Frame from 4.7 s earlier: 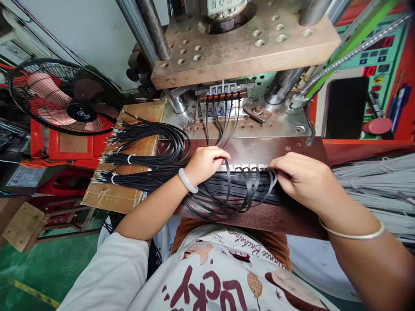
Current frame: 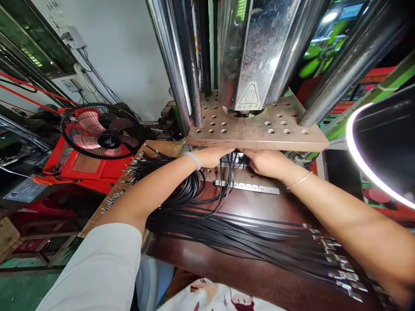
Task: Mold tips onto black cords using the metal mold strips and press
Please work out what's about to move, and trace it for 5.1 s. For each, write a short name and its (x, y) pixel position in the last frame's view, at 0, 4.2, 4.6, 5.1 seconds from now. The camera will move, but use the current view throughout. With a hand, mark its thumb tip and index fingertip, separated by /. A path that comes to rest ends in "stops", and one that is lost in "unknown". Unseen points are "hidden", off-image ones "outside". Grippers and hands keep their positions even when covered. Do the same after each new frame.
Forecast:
bunch of black cords: hidden (268, 223) (274, 225) (292, 234)
left hand: (217, 157)/(234, 148) (235, 221)/(233, 214) (242, 230)/(239, 221) (272, 250)/(255, 232)

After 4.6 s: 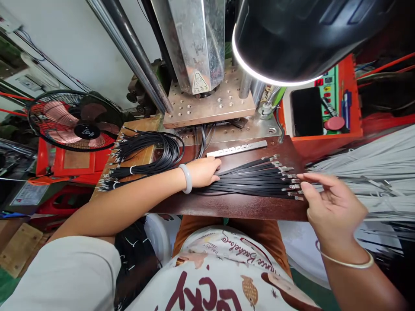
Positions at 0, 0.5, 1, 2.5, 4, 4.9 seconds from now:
bunch of black cords: (243, 168) (249, 166) (220, 172) (235, 185) (238, 188) (232, 188)
left hand: (218, 178)/(216, 172) (234, 181)/(224, 173) (228, 155)/(243, 154) (227, 166)/(237, 169) (231, 173)/(233, 177) (219, 167)/(223, 169)
right hand: (301, 183)/(304, 174) (298, 183)/(295, 174) (238, 157)/(223, 152) (246, 169)/(239, 170) (271, 159)/(263, 152) (250, 175)/(243, 164)

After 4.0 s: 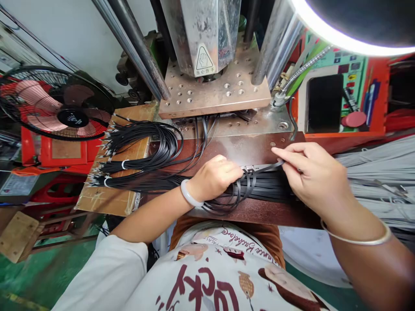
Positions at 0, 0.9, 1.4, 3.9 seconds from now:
metal mold strip: hidden hidden (209, 112) (224, 135)
bunch of black cords: (202, 138) (202, 138) (202, 138) (224, 159)
left hand: (235, 174)/(236, 178) (222, 167)/(227, 170) (232, 176)/(229, 179) (199, 133)/(197, 134)
right hand: (282, 161)/(272, 152) (256, 177)/(248, 164) (255, 174)/(247, 170) (284, 156)/(275, 137)

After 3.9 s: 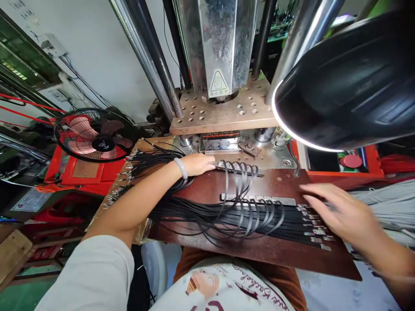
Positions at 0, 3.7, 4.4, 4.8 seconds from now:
metal mold strip: (235, 168) (244, 172) stops
bunch of black cords: hidden hidden (257, 201) (269, 203)
left hand: (212, 164)/(209, 164) (206, 278)/(214, 269) (232, 212)/(225, 210) (253, 213)/(241, 208)
right hand: (292, 191)/(281, 173) (279, 287)/(272, 285) (305, 190)/(302, 178) (327, 211)/(324, 202)

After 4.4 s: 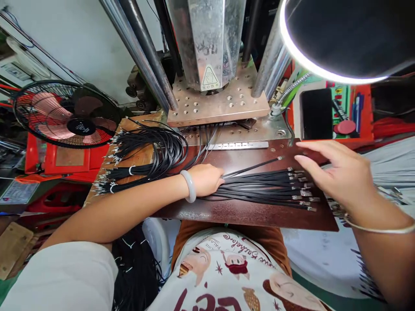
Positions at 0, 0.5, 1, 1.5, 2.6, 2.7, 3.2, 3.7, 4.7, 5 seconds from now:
metal mold strip: (237, 146) (237, 146) (237, 146) (236, 145) (238, 172) stops
bunch of black cords: (250, 173) (261, 172) (251, 175) (212, 157) (242, 188) (244, 188) (250, 193) (240, 197) (240, 194) (239, 193)
left hand: (225, 185)/(218, 184) (246, 183)/(234, 179) (238, 176)/(238, 178) (246, 144)/(247, 141) (232, 164)/(244, 167) (233, 166)/(243, 169) (241, 175)/(243, 174) (222, 163)/(230, 167) (219, 163)/(225, 166) (221, 168)/(228, 171)
right hand: (299, 156)/(296, 144) (320, 173)/(319, 164) (266, 174)/(260, 169) (238, 149)/(233, 144) (264, 160)/(258, 154) (264, 164)/(261, 158) (255, 169)/(245, 172) (253, 173)/(240, 173) (268, 170)/(254, 171) (266, 177)/(251, 172)

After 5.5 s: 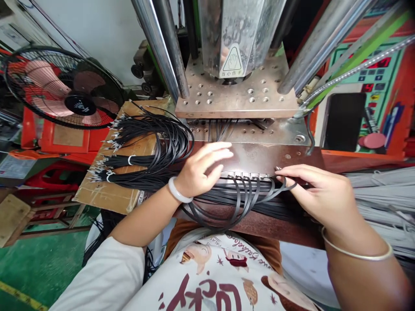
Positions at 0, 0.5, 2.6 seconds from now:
bunch of black cords: (219, 131) (219, 131) (238, 161)
left hand: (223, 166)/(233, 158) (213, 156)/(219, 150) (214, 138)/(208, 140)
right hand: (285, 176)/(278, 176) (279, 181)/(269, 180) unknown

